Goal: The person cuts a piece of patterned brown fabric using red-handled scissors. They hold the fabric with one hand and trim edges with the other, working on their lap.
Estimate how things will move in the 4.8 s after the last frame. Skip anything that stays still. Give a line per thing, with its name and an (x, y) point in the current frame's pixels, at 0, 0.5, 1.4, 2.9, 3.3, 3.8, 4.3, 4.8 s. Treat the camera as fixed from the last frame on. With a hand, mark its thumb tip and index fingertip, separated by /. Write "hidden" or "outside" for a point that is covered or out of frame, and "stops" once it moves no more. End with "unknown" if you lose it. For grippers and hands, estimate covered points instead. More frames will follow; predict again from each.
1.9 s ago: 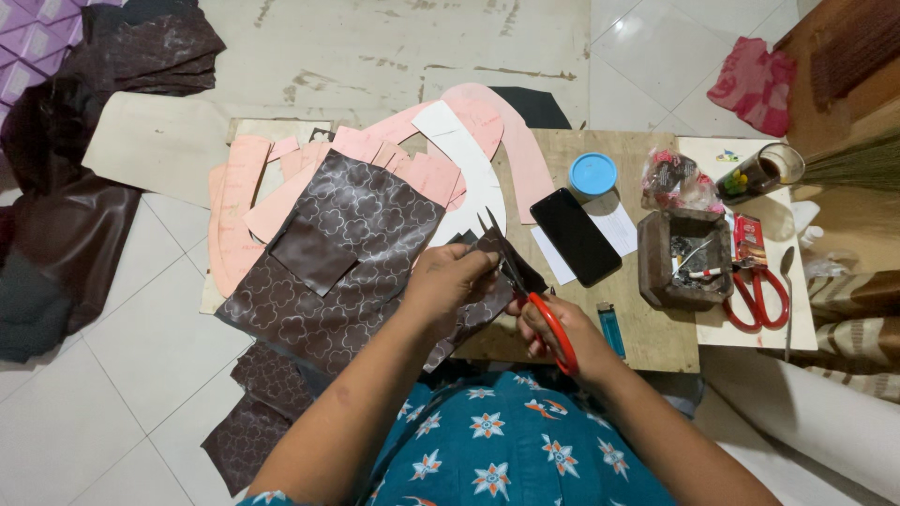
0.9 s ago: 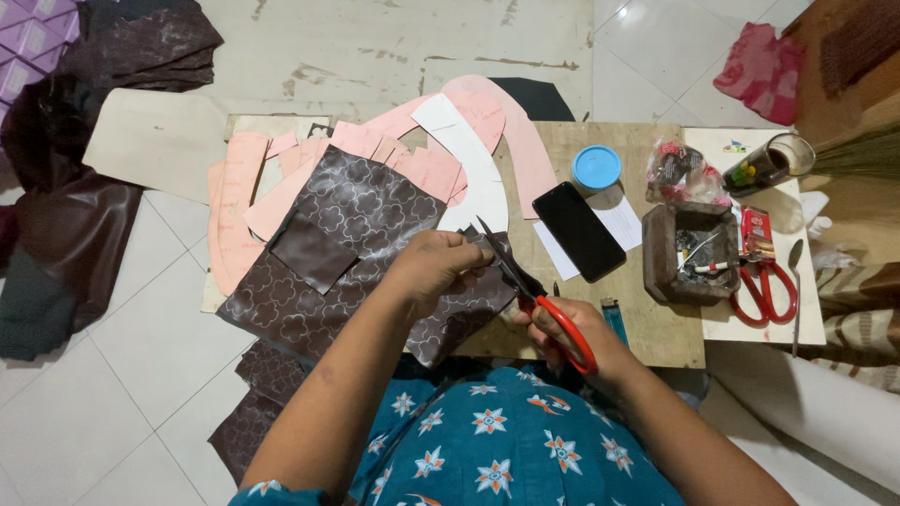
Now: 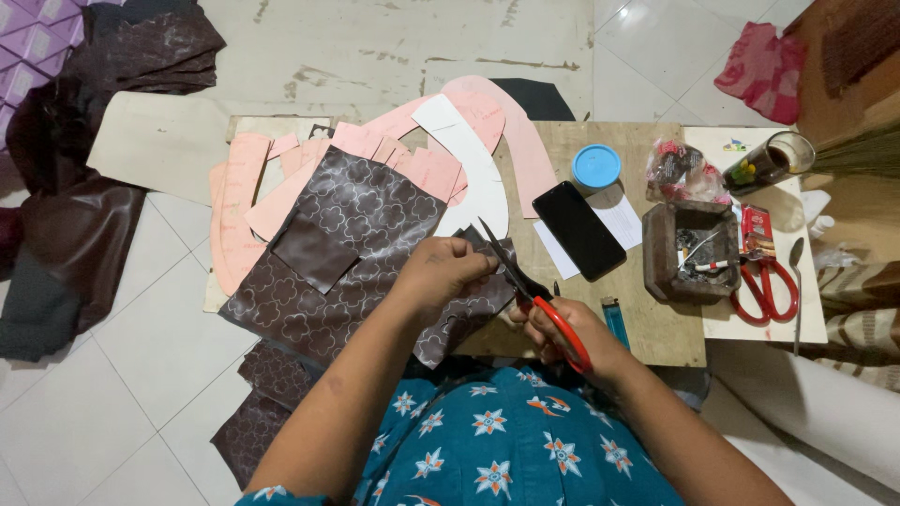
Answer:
small brown fabric piece: (491, 252) (503, 255) (514, 255) (508, 254) (509, 255) (504, 249) stops
left hand: (495, 260)/(475, 272) (496, 257)/(490, 258) (504, 257)/(502, 258) (502, 249)/(509, 257) (506, 248)/(504, 264) (501, 245)/(502, 260) (504, 253)/(509, 260) (506, 251)/(510, 263)
right hand: (534, 307)/(517, 321) (542, 300)/(514, 315) (555, 291)/(523, 320) (539, 304)/(529, 320) stops

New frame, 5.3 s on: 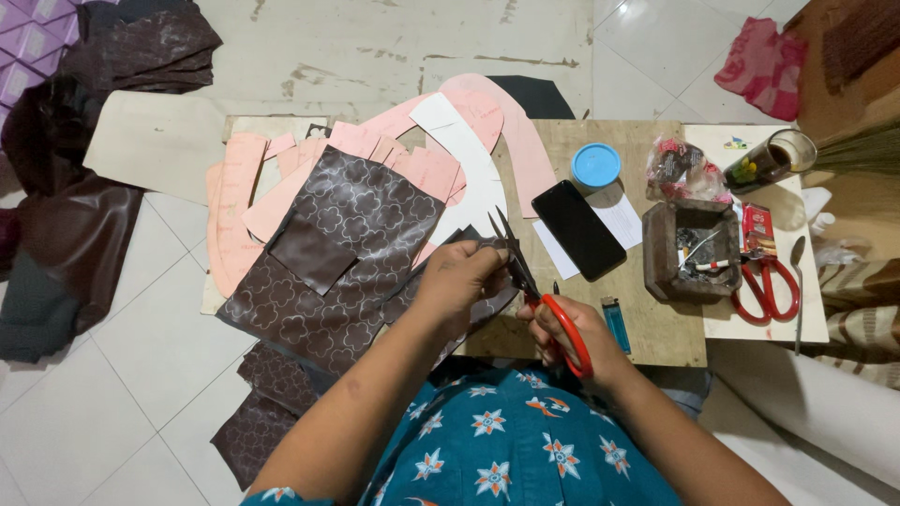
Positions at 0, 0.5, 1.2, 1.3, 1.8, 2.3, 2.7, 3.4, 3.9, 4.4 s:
small brown fabric piece: (501, 249) (501, 251) (499, 243) (499, 242) (501, 244) (501, 248) (505, 249) (508, 253) (518, 258) (518, 256)
left hand: (503, 253)/(502, 267) (503, 256)/(502, 268) (506, 253)/(510, 267) (505, 254)/(508, 266) (502, 253)/(502, 267) (499, 257)/(495, 269) (495, 254)/(488, 259) (500, 254)/(496, 249) (510, 262)/(510, 263) (519, 264)/(516, 261)
right hand: (542, 306)/(521, 316) (542, 307)/(522, 319) (535, 299)/(526, 322) (537, 298)/(524, 318) (543, 304)/(522, 317) (543, 307)/(543, 331) (544, 310)/(526, 323) (546, 303)/(525, 319) (560, 300)/(527, 319) (551, 299)/(527, 318)

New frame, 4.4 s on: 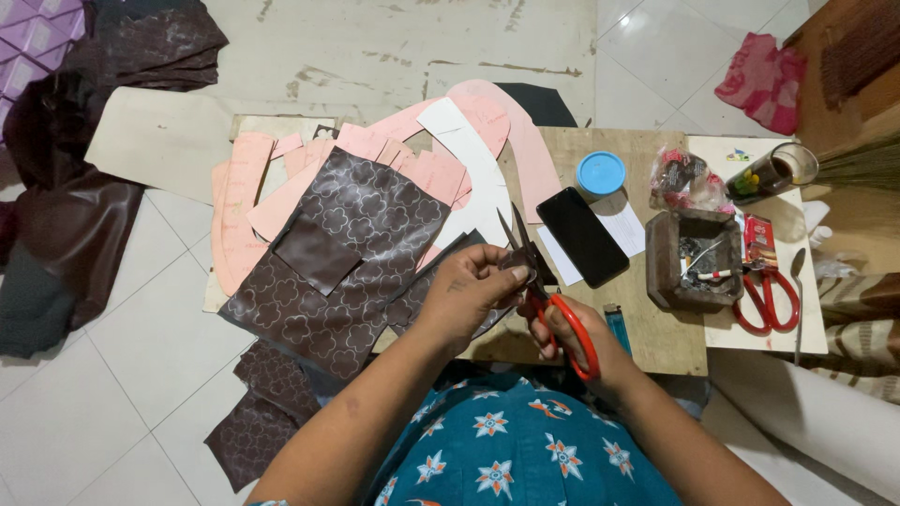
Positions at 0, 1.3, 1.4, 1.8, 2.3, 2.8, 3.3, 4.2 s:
small brown fabric piece: (520, 261) (519, 268) (518, 267) (513, 267) (510, 264) (504, 255) stops
left hand: (521, 270)/(518, 266) (509, 256)/(516, 266) (508, 258)/(517, 266) (505, 257)/(511, 269) (499, 247)/(498, 265) (508, 256)/(513, 267) (504, 258)/(508, 267) (509, 266)/(508, 276)
right hand: (553, 304)/(529, 323) (552, 306)/(532, 325) (549, 305)/(534, 326) (548, 310)/(530, 324) (551, 314)/(531, 321) (541, 312)/(527, 320) (546, 314)/(531, 324) (542, 320)/(526, 323)

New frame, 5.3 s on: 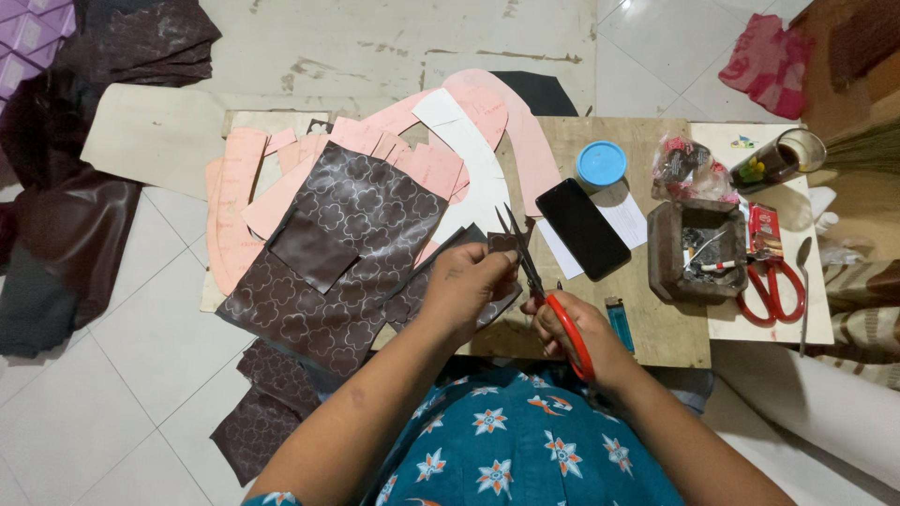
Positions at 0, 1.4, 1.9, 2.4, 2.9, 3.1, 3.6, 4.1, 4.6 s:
small brown fabric piece: (502, 246) (500, 247) (507, 249) (506, 252) (511, 257) (517, 254) (517, 255) (515, 258) (519, 262)
left hand: (510, 253)/(510, 270) (486, 239)/(493, 252) (504, 252)/(503, 258) (498, 248)/(493, 242) (515, 269)/(506, 238) (510, 257)/(511, 252) (511, 258)/(510, 254) (504, 255)/(507, 249) (516, 261)/(517, 264)
right hand: (543, 307)/(528, 314) (545, 311)/(533, 324) (542, 309)/(524, 318) (546, 309)/(528, 320) (561, 295)/(527, 318) (565, 294)/(528, 314) (552, 298)/(531, 313) (553, 303)/(531, 313) (545, 306)/(528, 311)

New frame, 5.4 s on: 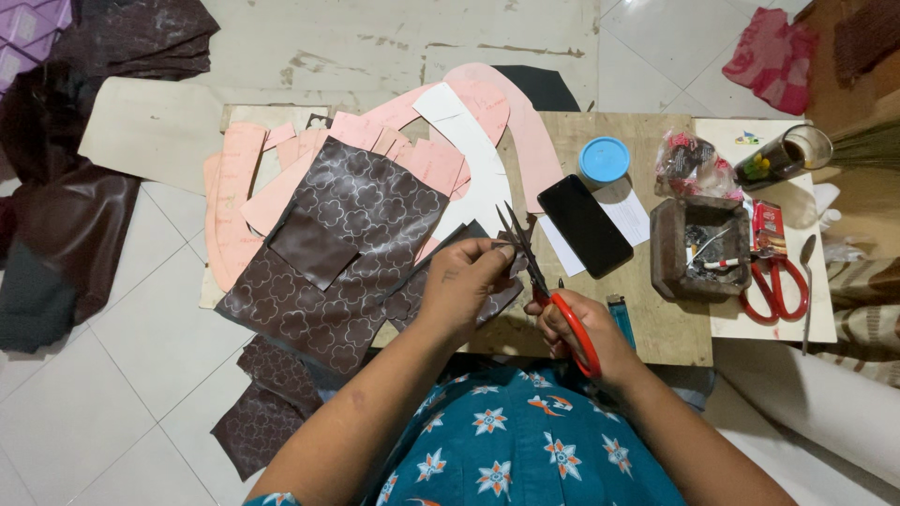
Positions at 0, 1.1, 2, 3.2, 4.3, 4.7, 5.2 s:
left hand: (506, 249)/(514, 254) (495, 244)/(495, 260) (505, 249)/(510, 264) (504, 252)/(499, 265) (502, 254)/(501, 258) (504, 260)/(502, 262) (518, 265)/(512, 249)
right hand: (549, 302)/(530, 313) (548, 313)/(532, 319) (545, 305)/(527, 315) (548, 308)/(530, 319) (543, 310)/(543, 331) (547, 306)/(529, 320) (558, 299)/(530, 317)

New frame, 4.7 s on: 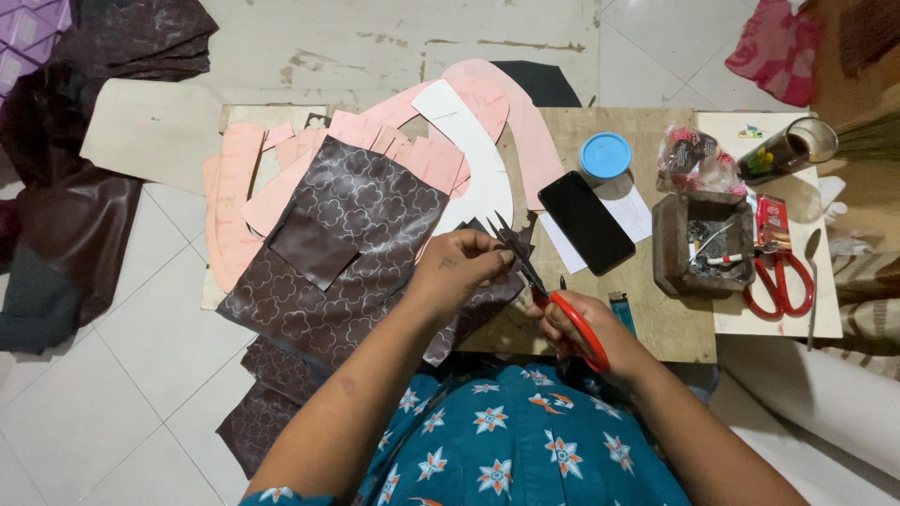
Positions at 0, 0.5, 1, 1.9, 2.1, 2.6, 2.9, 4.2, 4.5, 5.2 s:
left hand: (507, 256)/(505, 257) (521, 261)/(514, 245) (524, 258)/(523, 254) (521, 253)/(523, 259) (520, 252)/(522, 256) (517, 252)/(520, 256) (512, 251)/(515, 257) (522, 248)/(523, 262) stops
right hand: (551, 302)/(533, 316) (562, 295)/(533, 313) (563, 293)/(532, 309) (551, 302)/(537, 308) (552, 299)/(545, 314) (557, 303)/(554, 324) (555, 312)/(540, 317) stops

